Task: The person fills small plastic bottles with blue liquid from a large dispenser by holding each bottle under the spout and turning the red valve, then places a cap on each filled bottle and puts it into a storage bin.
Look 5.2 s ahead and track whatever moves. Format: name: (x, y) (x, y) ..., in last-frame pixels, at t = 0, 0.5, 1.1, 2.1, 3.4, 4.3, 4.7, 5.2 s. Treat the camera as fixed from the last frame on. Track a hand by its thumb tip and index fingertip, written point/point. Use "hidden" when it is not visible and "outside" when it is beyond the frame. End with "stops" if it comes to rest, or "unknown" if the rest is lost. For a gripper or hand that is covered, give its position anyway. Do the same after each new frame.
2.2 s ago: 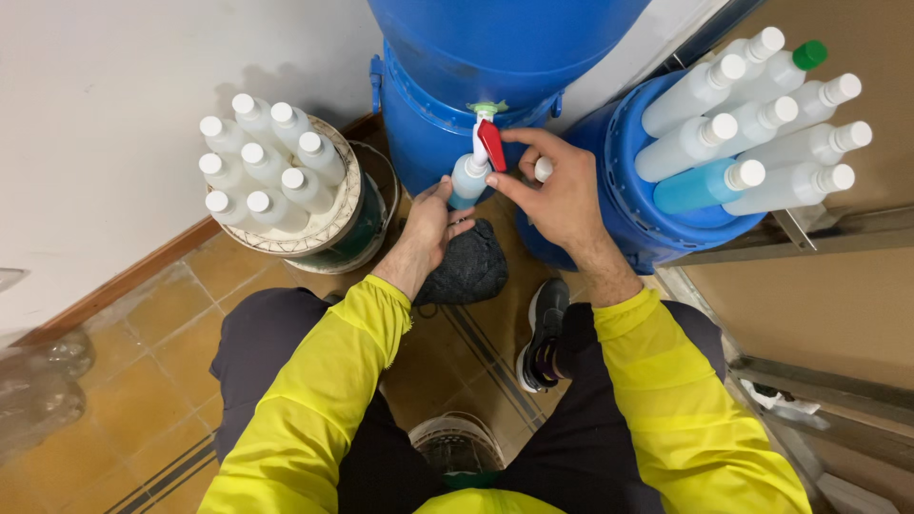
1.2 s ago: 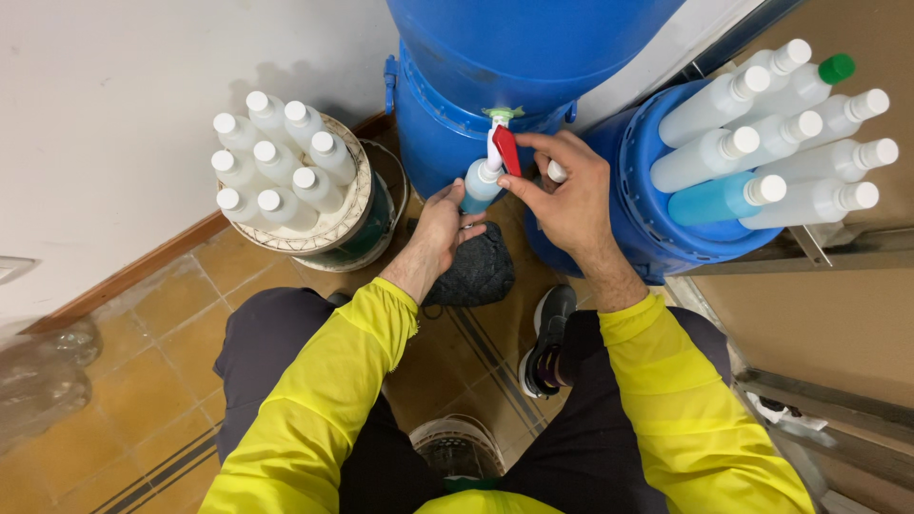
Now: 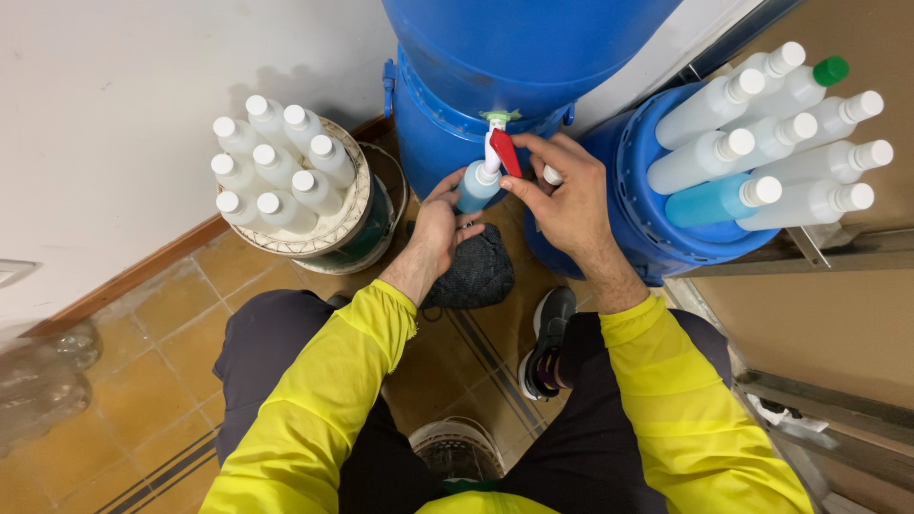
small translucent plastic bottle: (476, 190) (479, 189) (479, 188) (478, 189) (476, 259) stops
white bottle cap: (553, 176) (552, 175) (553, 170) hidden (490, 275) (495, 274) (495, 250) (493, 249)
left hand: (454, 190)/(465, 175) (500, 206)/(478, 172) (500, 203)/(480, 169) (501, 202)/(481, 169) (502, 281)/(494, 235) (500, 284)/(490, 238) stops
right hand: (499, 174)/(512, 136) (502, 174)/(513, 137) (507, 172)/(511, 135) (533, 140)/(511, 127) (485, 276)/(475, 252) (483, 279)/(482, 257) (499, 268)/(535, 272) (512, 252)/(511, 243)

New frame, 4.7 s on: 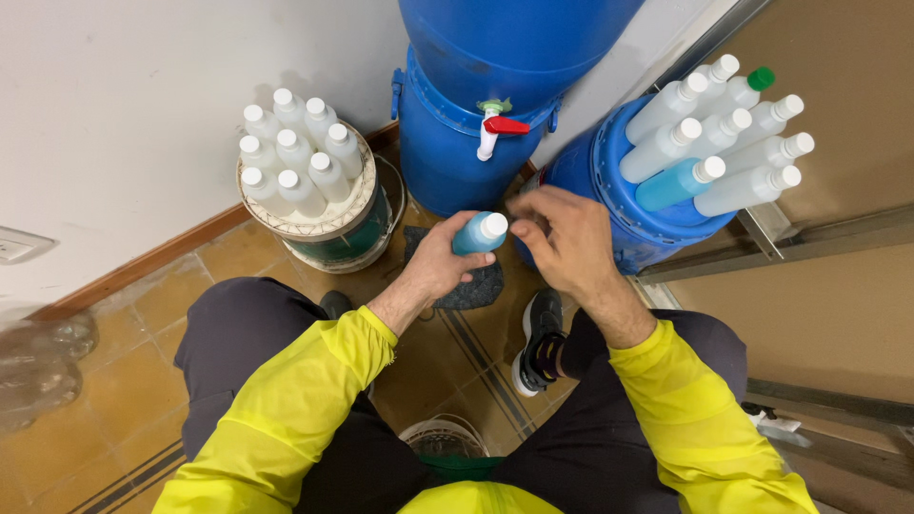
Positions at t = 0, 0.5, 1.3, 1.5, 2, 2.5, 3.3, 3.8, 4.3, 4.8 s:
small translucent plastic bottle: (476, 236) (475, 235) (524, 242) (627, 248) (725, 217) (707, 203) stops
white bottle cap: (494, 224) (493, 222) (561, 224) (679, 226) (776, 203) (751, 182) stops
small translucent plastic bottle: (740, 191) (740, 191) (740, 191) (740, 191) (740, 191) (740, 191) (798, 206) (522, 286) (464, 240) (462, 205)
white bottle cap: (788, 176) (788, 176) (788, 176) (788, 176) (788, 176) (788, 176) (853, 185) (507, 243) hidden hidden
left hand: (499, 258)/(488, 218) (498, 257)/(487, 218) (501, 270)/(500, 210) (493, 277)/(502, 245) (491, 269)/(500, 259) (492, 267)/(501, 258) (492, 255)/(501, 245) (505, 243)/(522, 222) (476, 200)/(451, 221) (423, 170)/(439, 166)
right hand: (500, 223)/(529, 235) (512, 208)/(510, 207) (539, 235)/(545, 209) (641, 233)/(653, 221) (753, 199)/(767, 195) (727, 178)/(744, 178) (868, 196)/(893, 156) (479, 273)/(509, 177) (441, 253)/(465, 223) (449, 216)/(463, 189)

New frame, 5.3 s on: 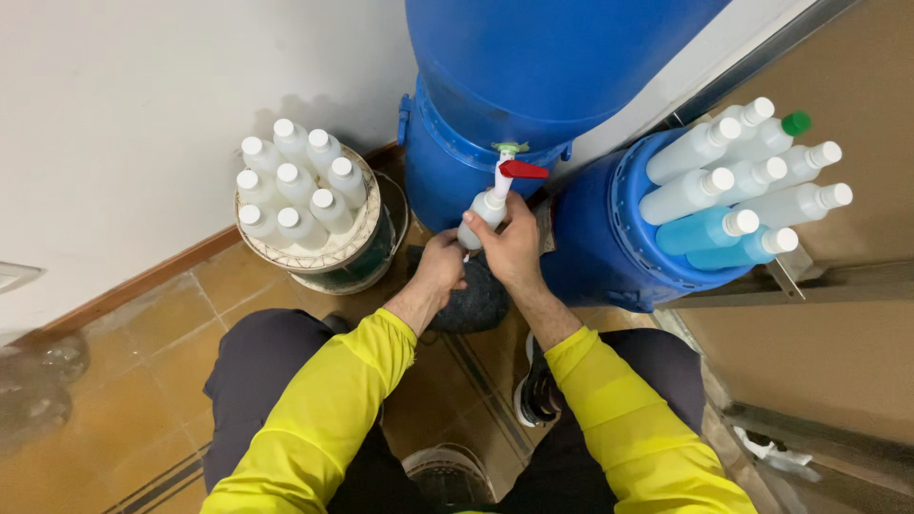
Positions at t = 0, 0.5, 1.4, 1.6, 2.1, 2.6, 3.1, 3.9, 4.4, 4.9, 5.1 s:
red valve handle: (523, 170) (521, 169) (508, 182) stops
left hand: (460, 243)/(469, 236) (467, 253)/(465, 235) (467, 252)/(460, 233) (473, 250)/(468, 230) (469, 258)/(463, 229) stops
right hand: (462, 213)/(490, 195) (515, 171)/(526, 173) (462, 369)/(494, 369) (461, 426)/(492, 412) (470, 443)/(503, 431) (465, 438)/(498, 425) (480, 418)/(490, 419) (462, 389)/(450, 394) (461, 381)/(449, 381) (458, 384)/(452, 384) (452, 382)/(454, 384)

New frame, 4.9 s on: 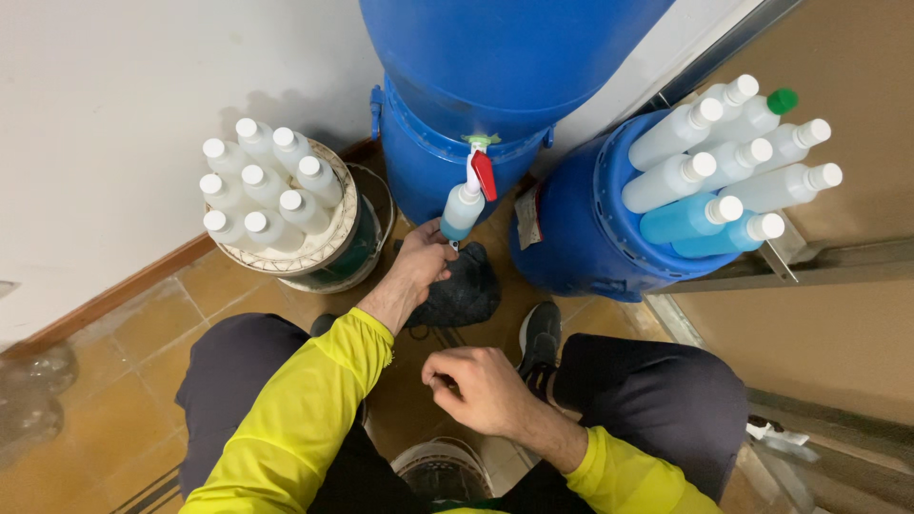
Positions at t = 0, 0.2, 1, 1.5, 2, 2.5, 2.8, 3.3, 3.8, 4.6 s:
right hand: (439, 385)/(432, 386) (432, 384)/(434, 386) (455, 383)/(431, 390) (447, 381)/(433, 389) (447, 380)/(429, 386) (477, 270)/(470, 255) (480, 210)/(503, 173) (474, 198)/(496, 164) (490, 187)/(496, 155) (439, 238)/(441, 200)

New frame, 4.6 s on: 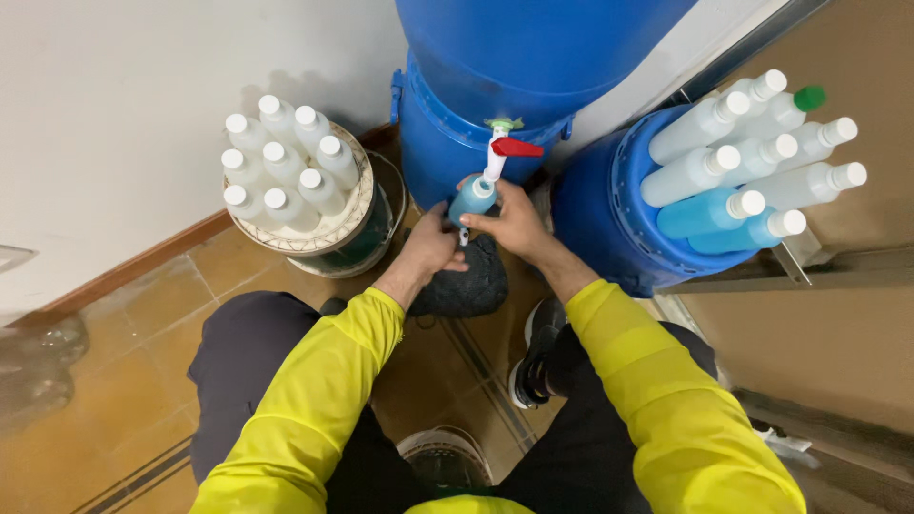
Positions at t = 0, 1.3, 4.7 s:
small translucent plastic bottle: (471, 201) (473, 379) (786, 223)
white bottle cap: hidden (461, 348) (829, 214)
small translucent plastic bottle: (803, 187) (803, 187) (909, 192)
white bottle cap: (853, 174) (853, 174) outside
left hand: (458, 239)/(447, 205) (478, 424)/(503, 412) (446, 385)/(463, 386)
right hand: (456, 223)/(460, 186) (450, 390)/(460, 345) (891, 203)/outside

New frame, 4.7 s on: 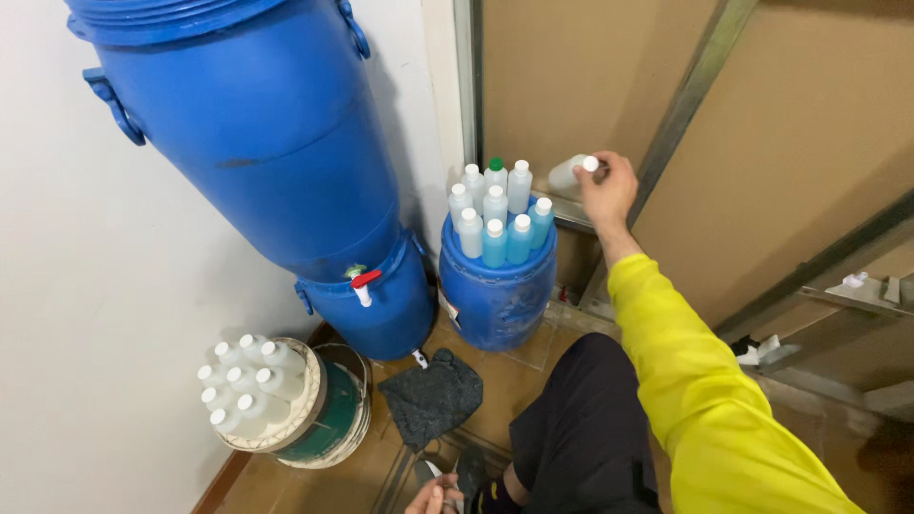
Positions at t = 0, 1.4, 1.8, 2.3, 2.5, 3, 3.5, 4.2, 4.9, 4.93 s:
red valve handle: (367, 278) (367, 278) (367, 278) (367, 278) (367, 278) (366, 286) (370, 287) (373, 296) stops
small translucent plastic bottle: (568, 174) outside (409, 497) (346, 336) (351, 335) (347, 312) stops
white bottle cap: (590, 164) outside (420, 466) (353, 306) hidden hidden hidden hidden hidden hidden
left hand: (437, 481)/(456, 475) (495, 498)/(464, 475) (468, 441)/(444, 424) (414, 355)/(394, 336) (407, 351)/(390, 336) (403, 333)/(389, 313) (399, 329)/(383, 309) stops
right hand: (573, 182)/(585, 170) (532, 510)/(466, 456) (459, 473)/(415, 427) (369, 315)/(355, 323) (392, 267)/(376, 268) (359, 287)/(375, 291) (361, 289)/(381, 292) (358, 305)/(391, 313) (404, 295)/(400, 299) (405, 291)/(400, 296)

